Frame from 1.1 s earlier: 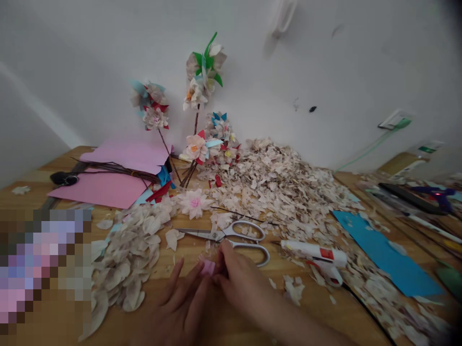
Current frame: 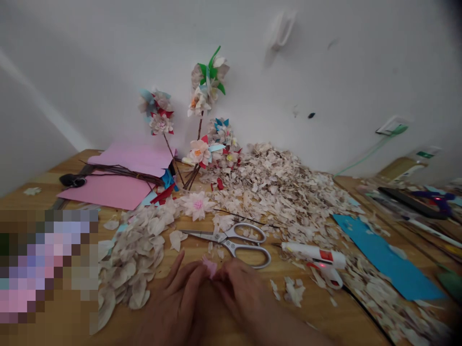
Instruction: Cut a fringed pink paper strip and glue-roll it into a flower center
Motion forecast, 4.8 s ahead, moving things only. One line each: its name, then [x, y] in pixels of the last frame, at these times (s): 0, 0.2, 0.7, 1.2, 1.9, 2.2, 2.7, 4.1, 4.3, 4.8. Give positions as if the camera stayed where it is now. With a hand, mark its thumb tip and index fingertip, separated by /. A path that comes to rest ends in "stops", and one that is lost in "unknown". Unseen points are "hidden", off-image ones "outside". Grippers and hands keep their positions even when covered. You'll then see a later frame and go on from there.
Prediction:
small fringed pink paper roll: [210, 267] [209, 266] [208, 263] [206, 262] [209, 248] [197, 258] [198, 260] [203, 278] [198, 267] [196, 267]
left hand: [186, 301]/[212, 268] [180, 298]/[208, 268] [183, 300]/[212, 270] [185, 300]/[209, 267] [205, 266]/[182, 259] [207, 268]/[185, 256] [207, 267]/[180, 256] [210, 285]/[183, 269] [209, 277]/[180, 269] [206, 274]/[185, 250]
right hand: [221, 279]/[216, 282] [221, 277]/[226, 267] [220, 272]/[217, 260] [217, 274]/[212, 275] [223, 265]/[224, 264] [213, 282]/[201, 274] [215, 277]/[210, 280] [211, 284]/[225, 269] [201, 282]/[219, 262] [204, 284]/[216, 271]

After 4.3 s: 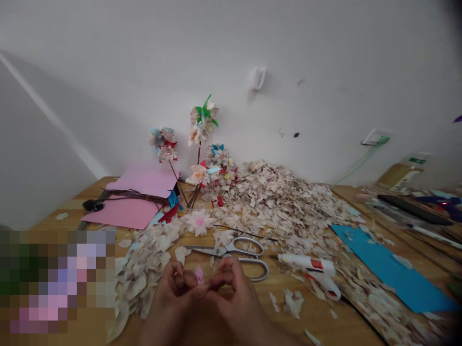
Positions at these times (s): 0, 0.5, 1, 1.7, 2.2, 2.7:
small fringed pink paper roll: [200, 277] [198, 277] [208, 284] [160, 244] [117, 229] [143, 237]
left hand: [209, 283]/[184, 278] [207, 282]/[189, 262] [209, 288]/[191, 271] [169, 248]/[144, 251] [125, 232]/[102, 235] [145, 242]/[140, 226]
right hand: [203, 291]/[218, 272] [206, 293]/[216, 280] [209, 294]/[218, 274] [221, 279]/[221, 278] [240, 266]/[233, 267] [247, 257]/[233, 247]

